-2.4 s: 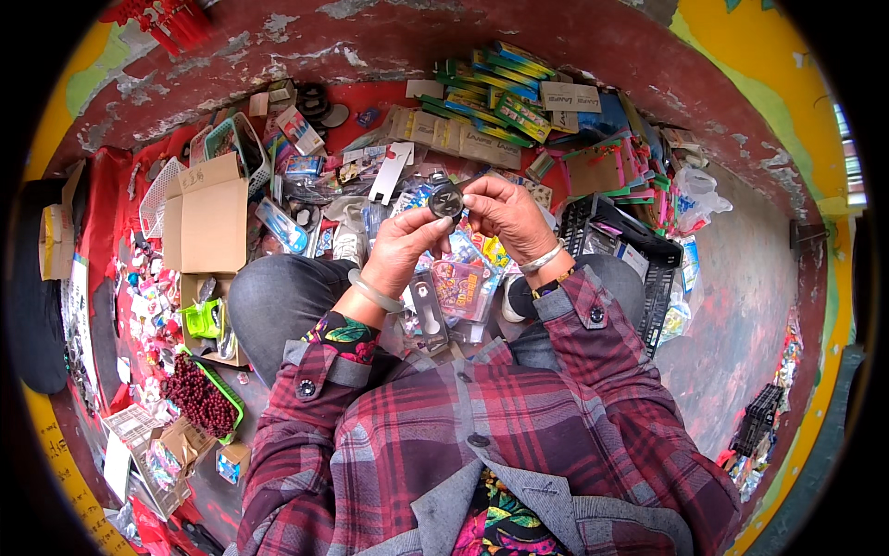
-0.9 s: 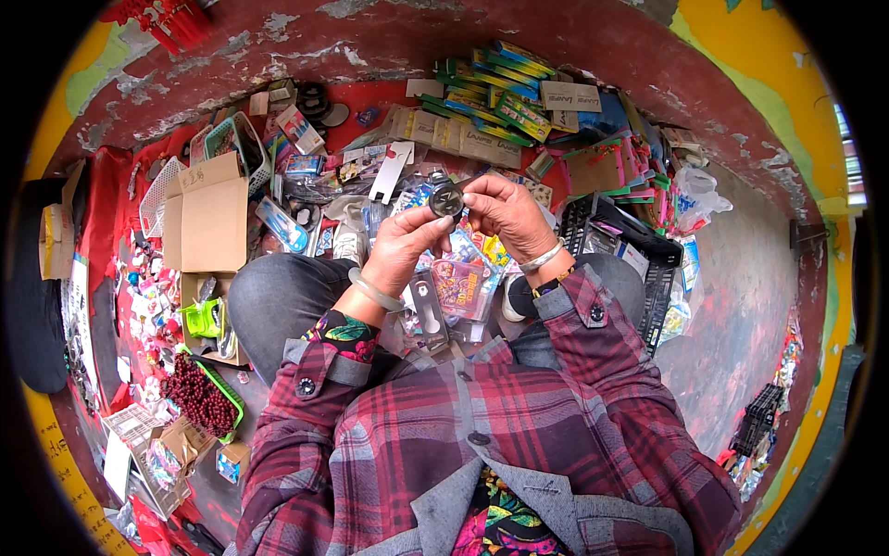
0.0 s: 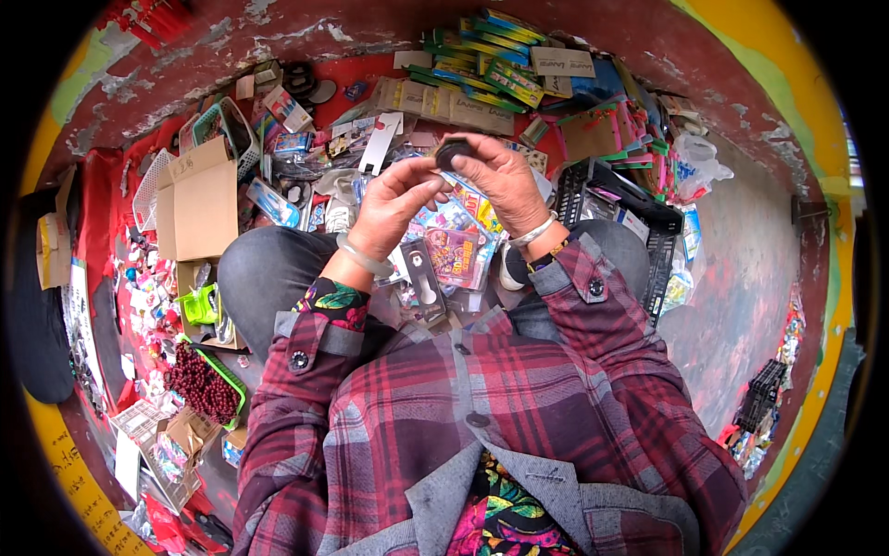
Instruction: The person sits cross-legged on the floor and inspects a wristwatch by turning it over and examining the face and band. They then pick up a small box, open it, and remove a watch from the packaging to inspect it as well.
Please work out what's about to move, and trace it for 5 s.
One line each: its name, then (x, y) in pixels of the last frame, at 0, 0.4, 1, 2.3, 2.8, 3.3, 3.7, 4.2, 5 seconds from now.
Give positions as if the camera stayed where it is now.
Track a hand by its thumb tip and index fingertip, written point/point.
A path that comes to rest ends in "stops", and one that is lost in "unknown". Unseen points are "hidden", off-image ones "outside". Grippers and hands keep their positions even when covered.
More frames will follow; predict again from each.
black wristwatch: (453, 154) (500, 168) (493, 145) (439, 193) (458, 166) (456, 169) (466, 172) (475, 174) (463, 177)
long dark watch box: (421, 274) (421, 274) (417, 251) (385, 142) (383, 129) (386, 136) (404, 137) (417, 148) (405, 155)
left hand: (430, 179)/(439, 162) (421, 239)/(414, 240) (432, 299)/(428, 282) (358, 147)/(375, 141) (361, 144)/(374, 140) (365, 141)/(377, 137) (375, 144)/(385, 141) (391, 149)/(399, 151) (387, 153)/(400, 151)
right hand: (460, 156)/(453, 133) (502, 142)/(495, 138) (492, 141)/(483, 142) (463, 200)/(451, 175) (468, 180)/(470, 157) (468, 180)/(469, 163) (466, 180)/(465, 163) (475, 180)/(473, 147) (480, 181)/(484, 149)

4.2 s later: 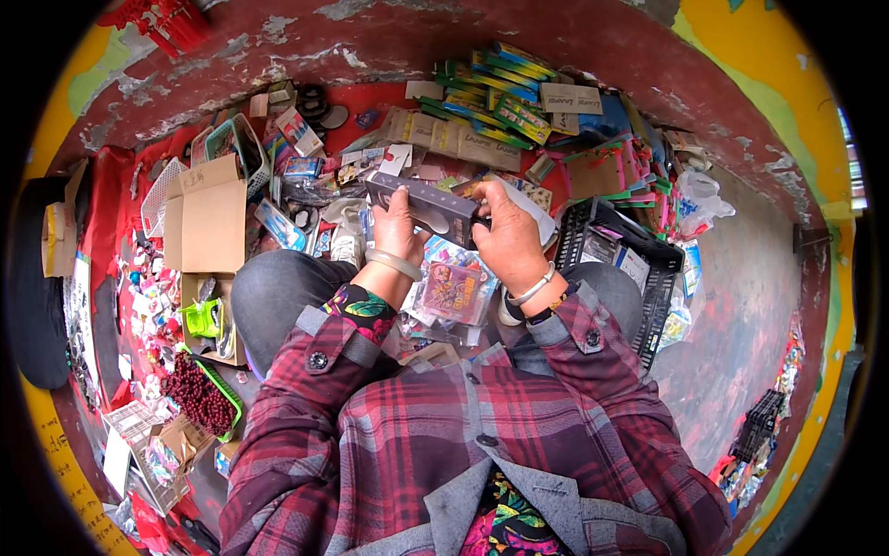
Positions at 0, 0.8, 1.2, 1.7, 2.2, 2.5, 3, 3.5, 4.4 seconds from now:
black wristwatch: (479, 220) (468, 222) (471, 220) (468, 221) (466, 207) (464, 217) hidden hidden hidden
long dark watch box: (424, 207) (419, 210) (415, 205) (412, 204) (412, 204) (413, 206) (421, 208) (427, 210) (238, 235)
left hand: (399, 188)/(406, 189) (395, 190)/(408, 189) (388, 186)/(404, 186) (387, 186)/(395, 185) (386, 188)/(399, 186) (388, 189)/(402, 188) (396, 189)/(410, 189) (418, 189)/(394, 191) (240, 245)/(253, 240)
right hand: (480, 225)/(479, 193) (484, 227)/(489, 196) (486, 223)/(493, 216) (481, 225)/(483, 226) (483, 207)/(481, 209) (477, 218)/(482, 213) (479, 215)/(476, 219) (462, 234)/(470, 210) (466, 218)/(457, 222)

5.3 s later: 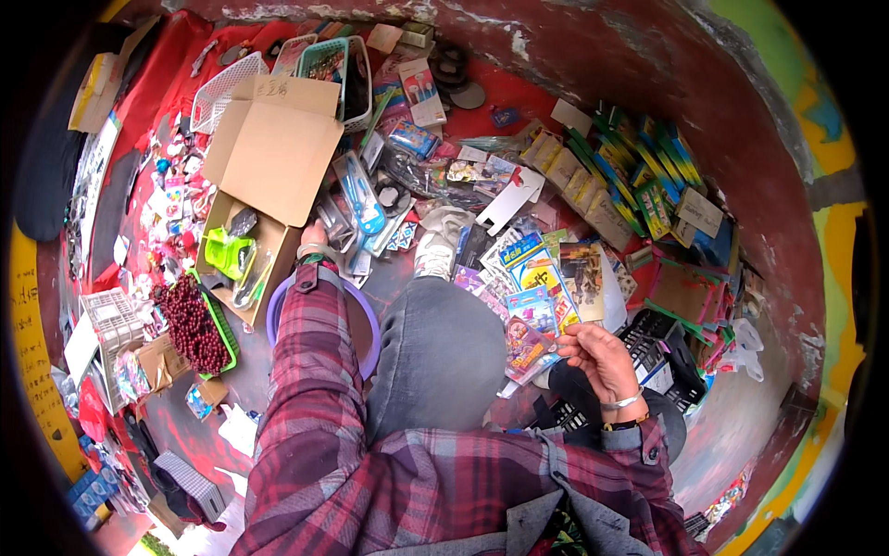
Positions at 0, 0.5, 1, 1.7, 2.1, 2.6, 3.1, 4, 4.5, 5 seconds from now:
long clear bag of dark strands: (444, 185) (462, 192) (468, 207) (480, 183) (466, 110) (557, 138) (761, 427) hidden hidden hidden
left hand: (329, 221)/(324, 226) (440, 201)/(451, 183) (427, 220)/(429, 210) (412, 214)/(423, 194) (432, 172)/(442, 146) (510, 171)/(525, 138) (657, 392)/(700, 363) (614, 334)/(608, 317) (556, 257)/(547, 255) (462, 123)/(454, 123)
right hand: (586, 334)/(571, 331) (584, 340)/(568, 337) (589, 340)/(573, 339) (585, 346)/(567, 344) (583, 349)/(563, 345) (627, 332)/(614, 314) (691, 383)/(682, 371) (776, 343)/(780, 331) (591, 425)/(579, 437) (589, 398)/(573, 399)

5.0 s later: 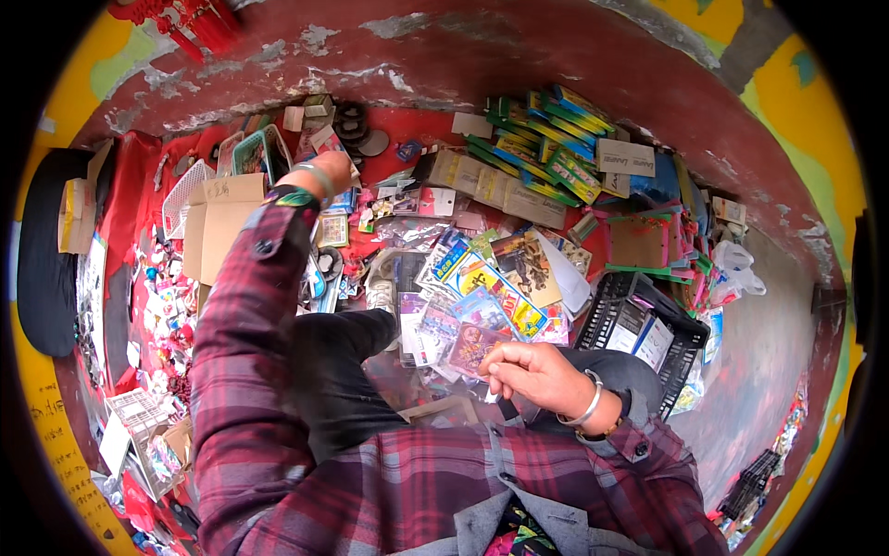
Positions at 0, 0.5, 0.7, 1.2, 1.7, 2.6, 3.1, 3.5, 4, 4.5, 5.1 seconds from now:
small illustrated card box: (406, 202) (406, 202) (410, 201) (433, 206) (556, 217) (515, 262) (516, 266) (521, 272) (521, 287) (527, 294) (528, 297)
left hand: (339, 176)/(336, 177) (414, 226)/(399, 199) (419, 216)/(393, 193) (436, 231)/(420, 207) (531, 256)/(522, 198) (479, 279)/(467, 212) (464, 260)/(474, 233) (456, 264)/(475, 217) (484, 280)/(491, 228) (480, 278)/(495, 244) (482, 281)/(497, 253)
right hand: (494, 369)/(482, 375) (516, 349)/(504, 361) (524, 343)/(513, 356) (519, 340)/(506, 354) (564, 293)/(548, 292) (546, 264)/(534, 259) (546, 273)/(539, 258) (551, 283)/(542, 266) (543, 270)/(532, 257) stops

